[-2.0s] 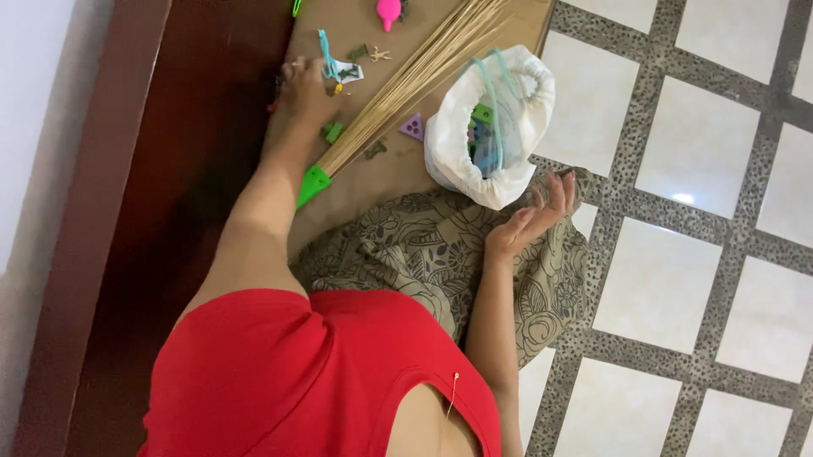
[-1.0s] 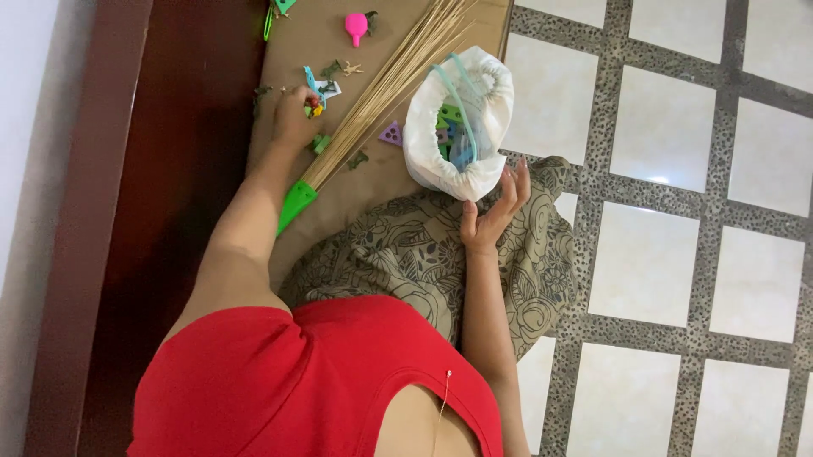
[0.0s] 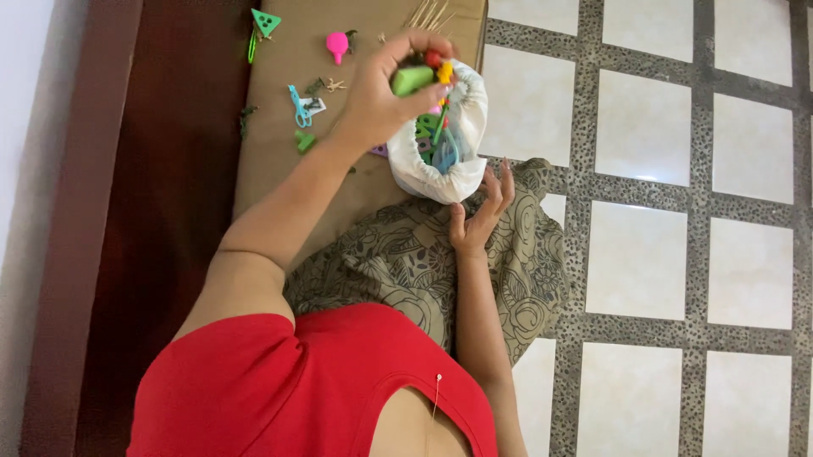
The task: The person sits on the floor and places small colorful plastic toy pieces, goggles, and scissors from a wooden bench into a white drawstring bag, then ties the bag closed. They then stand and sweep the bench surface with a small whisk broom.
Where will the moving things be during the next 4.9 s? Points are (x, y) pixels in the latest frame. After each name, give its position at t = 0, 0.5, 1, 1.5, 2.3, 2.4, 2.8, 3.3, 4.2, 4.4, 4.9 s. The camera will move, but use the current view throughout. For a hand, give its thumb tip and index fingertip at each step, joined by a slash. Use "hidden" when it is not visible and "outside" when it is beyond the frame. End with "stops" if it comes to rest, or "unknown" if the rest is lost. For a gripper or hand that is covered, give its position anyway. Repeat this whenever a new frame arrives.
light green plastic piece: (412, 80) (435, 125) hidden hidden hidden hidden hidden hidden hidden hidden hidden
red and yellow small toy: (440, 66) (454, 119) (474, 116) hidden hidden hidden hidden hidden hidden hidden hidden
left hand: (442, 92)/(446, 57) (452, 131)/(459, 117) (445, 126)/(466, 118) (451, 139)/(459, 129) (422, 127)/(439, 119) (425, 132)/(444, 109) (420, 134)/(446, 96) (422, 135)/(446, 100) (417, 134)/(428, 116) (410, 127)/(428, 110) (456, 180)/(455, 165)
right hand: (457, 200)/(489, 170) (457, 200)/(490, 170) (459, 197)/(492, 168) (460, 198)/(492, 170) (466, 183)/(479, 172) (452, 167)/(460, 162) (436, 190)/(446, 169) (445, 202)/(466, 195) (490, 160)/(484, 167) (518, 153)/(510, 165) (485, 157)/(479, 164)

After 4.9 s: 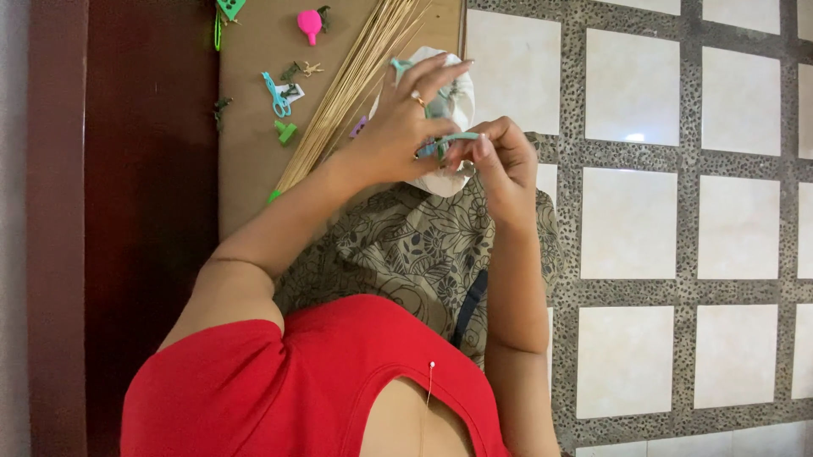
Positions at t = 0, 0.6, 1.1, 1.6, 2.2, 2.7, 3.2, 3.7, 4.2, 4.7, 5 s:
white drawstring bag: (433, 122) (431, 122) (419, 118) (411, 124) (419, 130) (419, 130) (422, 127) (433, 127) stops
light blue toy scissors: (277, 95) (277, 95) (277, 95) (277, 95) (269, 68) (290, 82) (288, 18) (453, 121) hidden hidden hidden
green T-shaped piece: (285, 131) (285, 131) (285, 131) (285, 131) hidden hidden (302, 84) hidden hidden hidden hidden
small white card: (292, 93) (292, 93) (292, 93) (292, 93) (291, 97) (296, 119) (303, 69) hidden hidden hidden hidden
green toy soldier: (290, 71) (290, 71) (290, 71) (290, 71) (290, 71) (292, 98) (280, 50) (417, 150) hidden hidden hidden
left hand: (451, 162)/(449, 147) (428, 146)/(426, 122) (395, 110)/(412, 65) (291, 148)/(275, 83) (302, 104)/(283, 79) (302, 108)/(291, 91) (305, 55)/(294, 39) (419, 154)/(424, 124) (433, 132)/(443, 115) (471, 133)/(475, 105) (469, 128)/(466, 104)
right hand: (482, 138)/(476, 146) (641, 162)/(624, 128) (491, 148)/(509, 122) (412, 186)/(475, 153) (419, 185)/(476, 152) (421, 183)/(476, 151) (424, 184)/(479, 152) (432, 182)/(485, 154) stops

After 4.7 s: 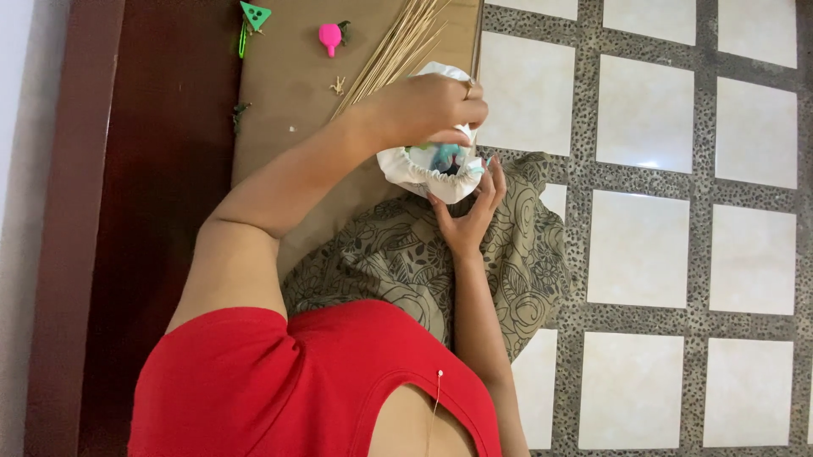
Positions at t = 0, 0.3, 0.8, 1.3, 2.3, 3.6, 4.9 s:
lime green long plastic toy: (243, 42) (243, 42) (243, 42) (243, 42) (243, 42) (243, 42) (275, 36)
left hand: (466, 145)/(470, 119) (463, 140)/(461, 117) (255, 121)/(248, 94) (274, 115)/(280, 96) (347, 84)/(334, 70) (393, 60)/(384, 44) (288, 37)/outside
right hand: (431, 190)/(484, 164) (433, 191)/(484, 167) (428, 188)/(480, 158) (425, 183)/(477, 153) (422, 179)/(470, 146) (431, 188)/(473, 158) (428, 180)/(458, 148)

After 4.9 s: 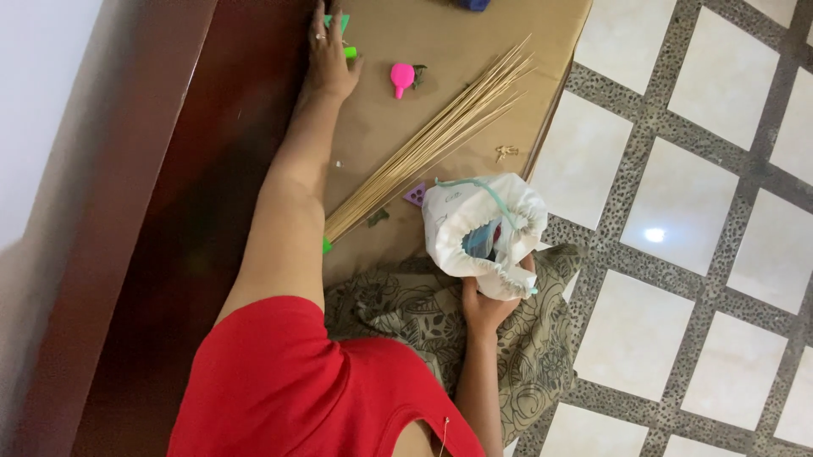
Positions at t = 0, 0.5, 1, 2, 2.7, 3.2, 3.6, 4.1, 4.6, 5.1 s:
white drawstring bag: (485, 234) (485, 234) (481, 235) (493, 234) (493, 229) (496, 229) (495, 228) (507, 234) (492, 223) (489, 219)
purple triangle piece: (417, 194) (417, 194) (417, 194) (417, 194) (417, 194) (428, 194) (404, 161) (526, 282) hidden hidden
green triangle piece: (338, 23) (347, 67) (382, 71) hidden hidden hidden hidden hidden hidden hidden
lime green long plastic toy: (348, 52) (348, 78) (395, 97) (500, 248) hidden hidden hidden hidden hidden hidden
left hand: (360, 55)/(335, 3) (351, 85)/(337, 62) (388, 89)/(391, 86) (499, 225)/(513, 226) (438, 189)/(445, 170) (426, 200)/(431, 183) (405, 162)/(411, 152) (525, 284)/(552, 273) (432, 185)/(433, 169) (392, 208)/(405, 190)
right hand: (469, 262)/(508, 243) (467, 262)/(501, 243) (466, 270)/(502, 254) (475, 274)/(513, 262) (528, 283)/(535, 273) (536, 287)/(539, 275) (530, 286)/(531, 276) (530, 286)/(532, 275) (527, 281)/(525, 271) (523, 275)/(524, 267)

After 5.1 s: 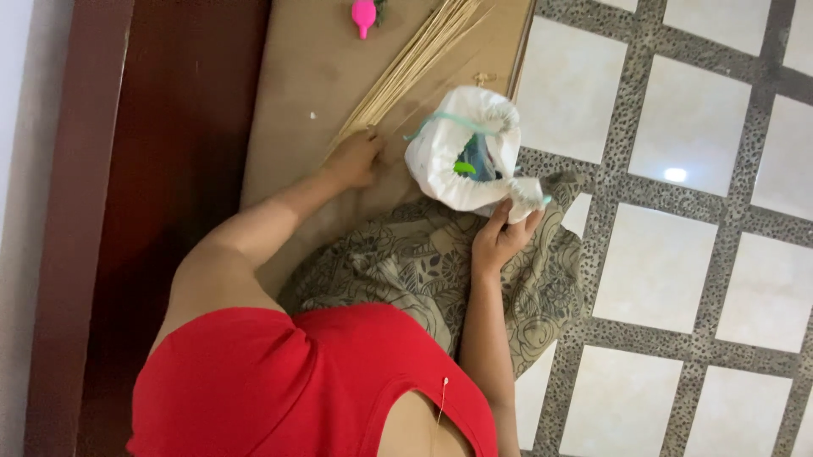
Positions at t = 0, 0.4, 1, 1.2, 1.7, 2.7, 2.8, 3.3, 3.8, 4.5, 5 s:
white drawstring bag: (466, 150) (463, 162) (464, 171) (466, 166) (463, 167) (465, 172) (470, 179) (476, 168) (462, 167) (465, 170) (463, 176)
stick broom with green handle: (375, 105) (375, 105) (375, 105) (375, 105) (375, 105) (375, 105) (375, 105) (375, 105) (375, 105) (415, 108) (411, 92)
green toy soldier: hidden hidden hidden hidden (374, 111) (404, 103) hidden hidden hidden hidden hidden
left hand: (375, 165)/(385, 145) (380, 81)/(383, 78) (481, 95)/(484, 91) (479, 89)/(479, 90) (377, 116)/(380, 101) (442, 130)/(449, 89) (464, 202)/(489, 176) (474, 198)/(513, 173) (398, 96)/(377, 76) (441, 75)/(450, 52) (456, 40)/(458, 44)

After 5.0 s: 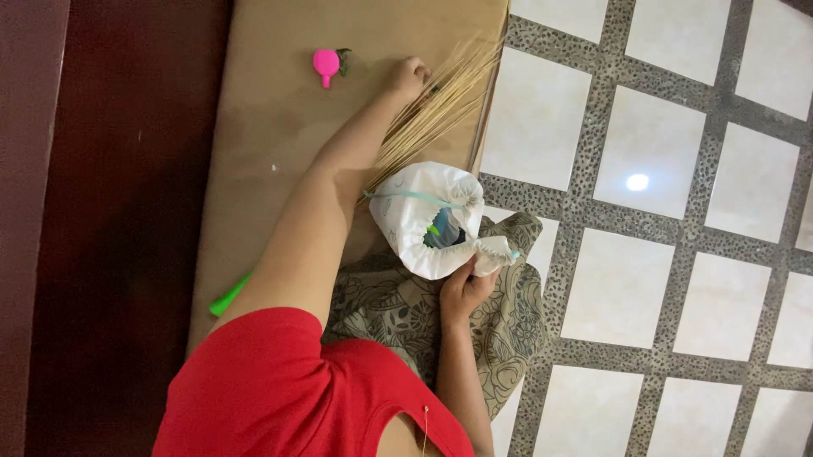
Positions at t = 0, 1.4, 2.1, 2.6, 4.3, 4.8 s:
white drawstring bag: (428, 220) (428, 217) (434, 220) (442, 233) (506, 424) (489, 317)
pink round plastic toy: (327, 63) hidden hidden (486, 278) hidden hidden
green toy soldier: (343, 60) (353, 71) (410, 195) hidden hidden hidden
left hand: (422, 70)/(424, 73) (365, 78)/(342, 53) (409, 164)/(414, 163) (479, 271)/(482, 262) (755, 397)/(737, 358) (576, 323)/(537, 312)
right hand: (473, 255)/(473, 249) (472, 257)/(474, 246) (473, 264)/(477, 253) (476, 273)/(479, 262) (764, 451)/(714, 395) outside

